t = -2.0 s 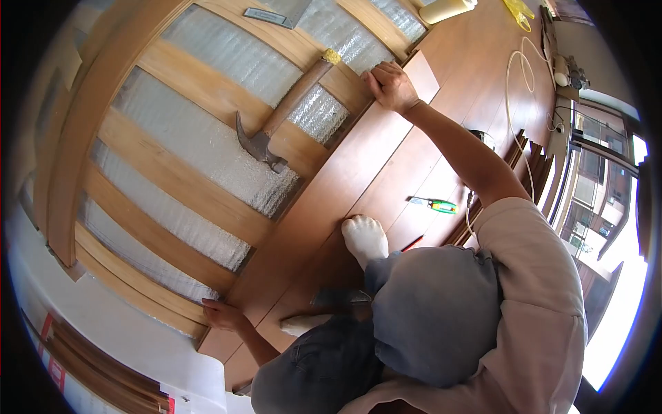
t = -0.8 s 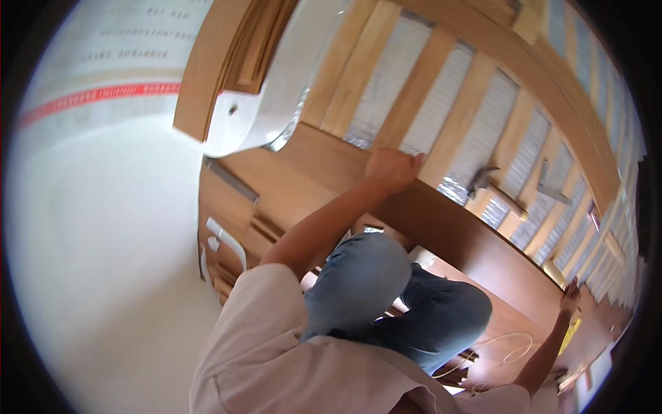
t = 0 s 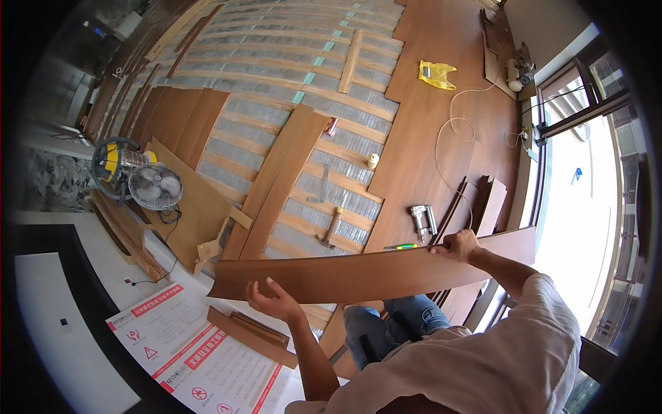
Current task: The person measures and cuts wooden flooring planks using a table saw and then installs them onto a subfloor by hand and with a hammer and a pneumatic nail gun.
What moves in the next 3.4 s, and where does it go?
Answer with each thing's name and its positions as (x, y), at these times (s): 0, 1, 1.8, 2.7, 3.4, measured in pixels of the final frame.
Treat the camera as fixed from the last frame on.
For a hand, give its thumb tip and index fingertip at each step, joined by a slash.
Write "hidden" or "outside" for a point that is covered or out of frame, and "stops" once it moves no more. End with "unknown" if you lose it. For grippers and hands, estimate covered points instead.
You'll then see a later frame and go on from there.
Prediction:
brown flooring plank with a curved cut end: (378, 275) (416, 45) outside outside outside
left hand: (268, 278)/(257, 282) (449, 48)/(446, 49) outside outside outside
right hand: (432, 253)/(446, 249) (504, 137)/(502, 155) outside outside outside

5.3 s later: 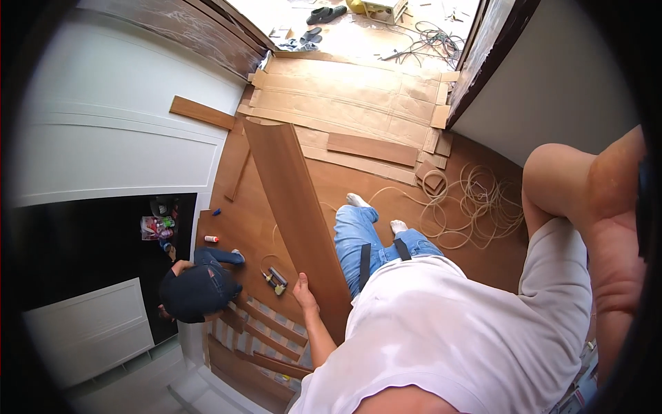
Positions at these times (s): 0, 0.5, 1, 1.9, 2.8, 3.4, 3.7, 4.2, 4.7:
brown flooring plank with a curved cut end: (305, 243) (278, 104) (285, 65) outside outside outside (353, 3) (352, 2) outside
left hand: (301, 273)/(310, 271) (263, 182)/(265, 184) (258, 82)/(258, 94) outside outside outside outside outside outside

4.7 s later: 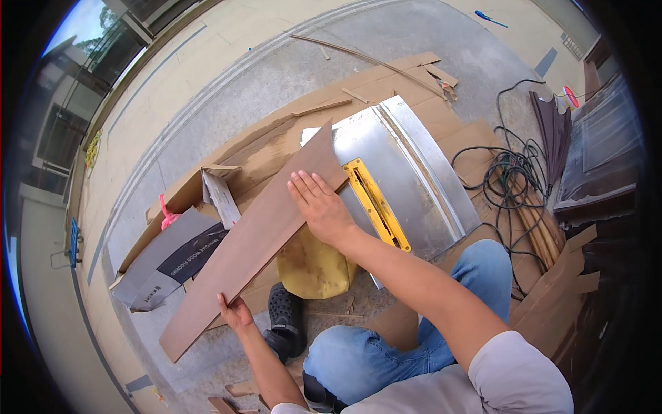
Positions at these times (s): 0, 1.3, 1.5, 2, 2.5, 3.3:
right hand: (307, 206)/(294, 183) (315, 208)/(307, 181) (316, 208)/(308, 181) (318, 212)/(310, 185) (319, 215)/(311, 188) unknown

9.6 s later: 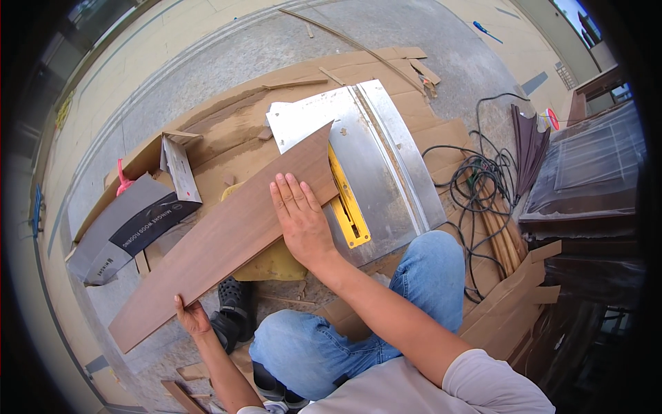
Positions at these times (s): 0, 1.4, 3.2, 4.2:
brown flooring plank with a curved cut end: (228, 236) (221, 223) hidden (228, 238)
left hand: (175, 298)/(174, 286) (167, 284)/(167, 276) unknown

